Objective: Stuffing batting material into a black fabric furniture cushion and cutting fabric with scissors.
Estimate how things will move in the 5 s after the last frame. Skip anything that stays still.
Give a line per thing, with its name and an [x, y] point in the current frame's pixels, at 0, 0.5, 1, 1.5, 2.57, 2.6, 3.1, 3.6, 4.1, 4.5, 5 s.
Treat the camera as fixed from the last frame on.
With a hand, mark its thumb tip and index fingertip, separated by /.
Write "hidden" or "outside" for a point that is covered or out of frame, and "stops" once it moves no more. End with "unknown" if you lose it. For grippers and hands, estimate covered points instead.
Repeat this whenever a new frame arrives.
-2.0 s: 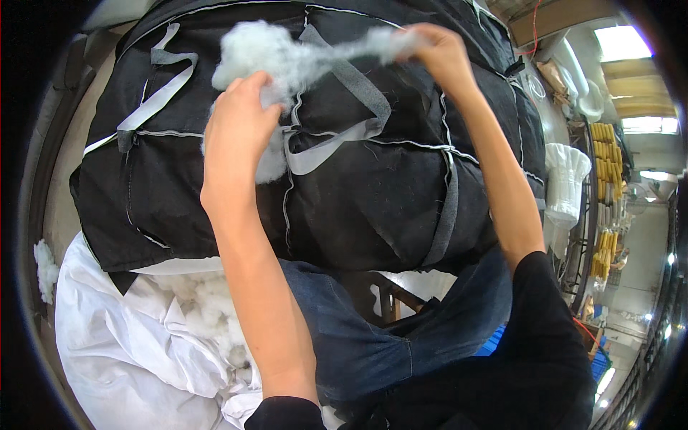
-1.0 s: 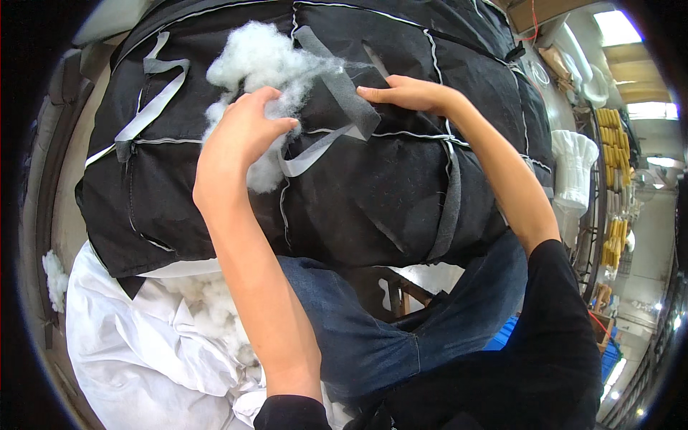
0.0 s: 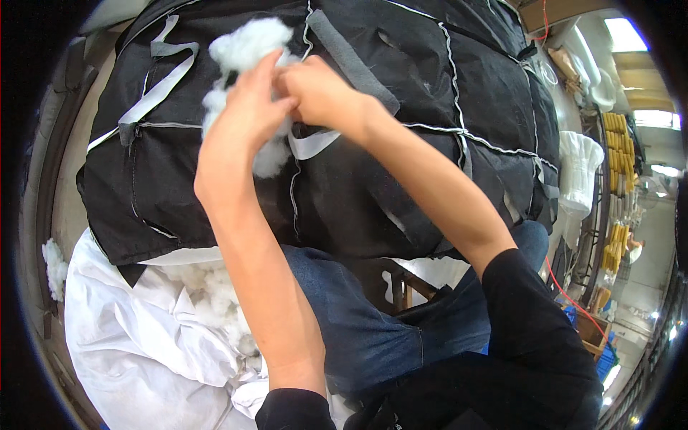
white batting clump: [253, 75] [286, 114] [280, 113] [279, 119] [287, 155] [292, 151] [287, 158] [285, 165] [296, 150] [302, 158] [283, 164]
left hand: [295, 103]/[277, 52] [286, 111]/[290, 83] [274, 120]/[263, 92] [271, 111]/[263, 82] [276, 121]/[271, 90] [283, 121]/[277, 90] [288, 127]/[269, 91] [290, 133]/[269, 95] [297, 109]/[287, 72] [331, 120]/[316, 107] [289, 115]/[267, 95]
right hand: [288, 106]/[271, 92] [314, 83]/[292, 73] [412, 96]/[393, 82] [414, 95]/[400, 74] [426, 63]/[416, 51] [420, 73]/[410, 62] [413, 95]/[411, 78] [391, 63]/[391, 47] [399, 100]/[406, 68] [371, 98]/[363, 84] [409, 68]/[410, 46]

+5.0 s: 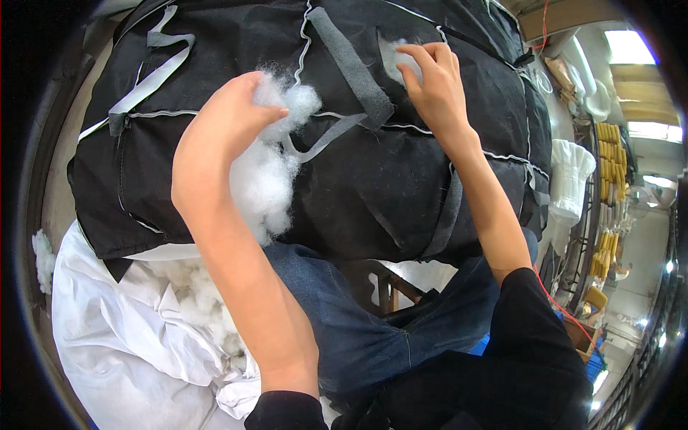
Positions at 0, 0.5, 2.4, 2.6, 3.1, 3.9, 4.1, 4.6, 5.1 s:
white batting clump: [269, 161] [278, 161] [280, 130] [355, 85] [429, 124] [270, 32] [207, 78] stops
left hand: [276, 111]/[256, 90] [288, 119]/[264, 87] [324, 62]/[311, 49] [405, 8]/outside [479, 147]/[481, 110] [362, 54]/outside [432, 138]/[468, 99] [404, 108]/[419, 87] [403, 79]/[420, 61]
right hand: [402, 67]/[404, 44] [369, 39]/[352, 40] [369, 43]/[367, 45] [423, 139]/[411, 82] [464, 142]/[456, 134] [500, 114]/[489, 106] [479, 127]/[462, 115] [495, 122]/[483, 119] [516, 107]/[503, 96]

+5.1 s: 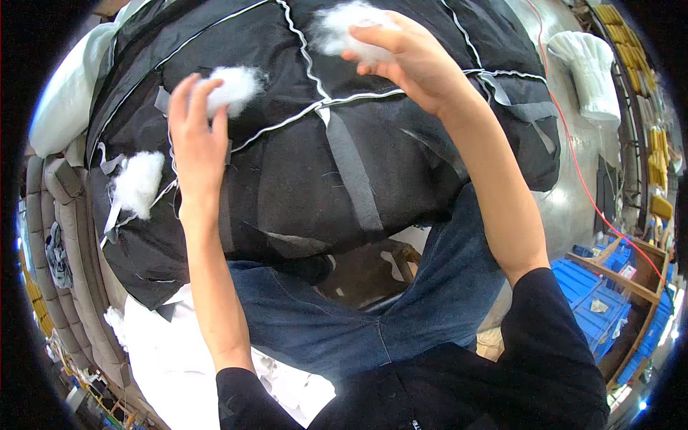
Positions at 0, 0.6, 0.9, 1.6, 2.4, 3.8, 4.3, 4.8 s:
small white batting tuft: hidden [179, 88] [154, 130] [153, 139] stops
left hand: [221, 105]/[218, 82] [175, 108]/[182, 80] [171, 107]/[145, 93] [222, 109]/[224, 85] [247, 111]/[247, 99] [251, 70]/[253, 51] [248, 84]/[251, 65] [271, 53]/[276, 37]
right hand: [350, 26]/[339, 25] [322, 67]/[319, 77] [306, 102]/[314, 72] [306, 103]/[302, 75] [317, 77]/[322, 56] [309, 79]/[311, 63] [323, 81]/[325, 62] [322, 87]/[329, 77]

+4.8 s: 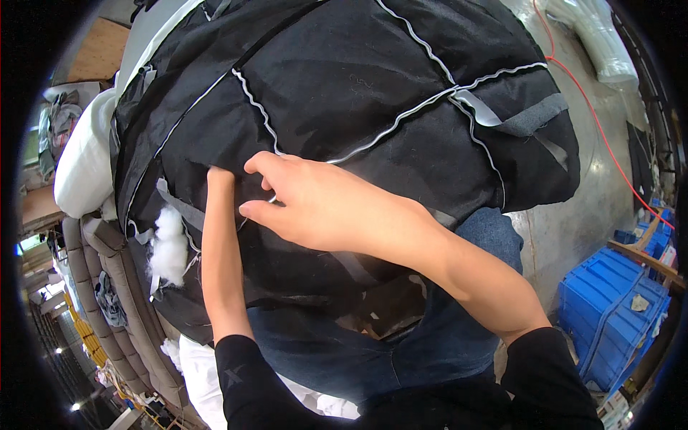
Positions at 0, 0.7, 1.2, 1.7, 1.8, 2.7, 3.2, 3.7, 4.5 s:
left hand: [246, 124]/[245, 106] [235, 164]/[231, 145] [200, 176]/[181, 163] [250, 218]/[217, 206] [248, 216]/[221, 196] [269, 236]/[270, 233] [195, 251]/[193, 251] [211, 236]/[207, 235] [208, 233]/[200, 223]
right hand: [254, 210]/[268, 182] [257, 190]/[272, 158] [260, 194]/[272, 159] [255, 173]/[257, 170] [208, 135]/[210, 125] [132, 141]/[135, 129] [166, 183]/[152, 166] [220, 184]/[210, 157] [180, 165]/[171, 138]

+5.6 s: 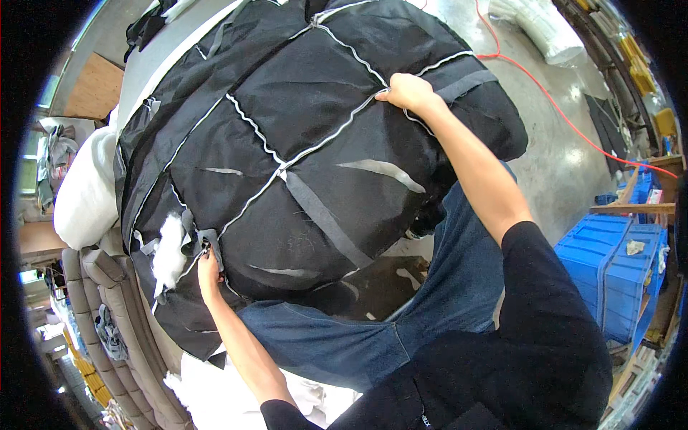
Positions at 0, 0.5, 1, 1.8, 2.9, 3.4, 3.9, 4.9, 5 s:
black fabric cushion: [301, 161] [302, 158] [294, 133] [264, 168] [259, 186] [251, 183] [261, 181] [303, 133] [303, 133]
left hand: [210, 243]/[214, 256] [181, 251]/[182, 246] [155, 197]/[164, 190] [288, 269]/[284, 283] [307, 270]/[302, 278] [292, 268]/[306, 276] [283, 291]/[296, 291] [316, 282]/[316, 284] [306, 293]/[301, 293]
right hand: [376, 99]/[396, 94] [377, 82]/[385, 79] [429, 13]/[439, 14] [280, 309]/[319, 296] outside [306, 168]/[301, 154] [301, 152]/[284, 129] [457, 293]/[472, 292] [459, 292]/[473, 291]

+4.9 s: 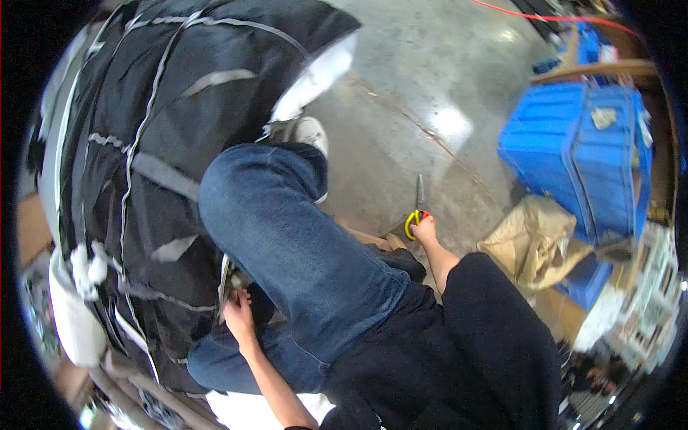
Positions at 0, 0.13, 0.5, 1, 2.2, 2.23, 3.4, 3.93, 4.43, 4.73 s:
black fabric cushion: [161, 150] [161, 150] [161, 150] [161, 150] [169, 277] [170, 279] [169, 295] [169, 300] [170, 305] [168, 299]
yellow-handled scissors: [418, 211] [422, 208] [423, 189] [392, 131] [229, 294] [229, 294] [227, 288] [228, 301] [225, 308] [214, 316]
left hand: [238, 292]/[242, 293] [229, 309]/[229, 309] [167, 316]/[169, 329] [173, 303]/[181, 315] [159, 332]/[171, 339] [159, 332]/[171, 339] [158, 332]/[170, 338] [157, 331]/[169, 337] [207, 321]/[216, 305] [211, 316]/[212, 308]
right hand: [412, 227]/[429, 219] [414, 224]/[431, 217] [411, 208]/[414, 209] [407, 144]/[383, 135] [250, 305]/[245, 291] [249, 303]/[244, 290] [241, 304]/[241, 280] [251, 315]/[238, 297] [241, 322]/[237, 306] [228, 330]/[228, 312]

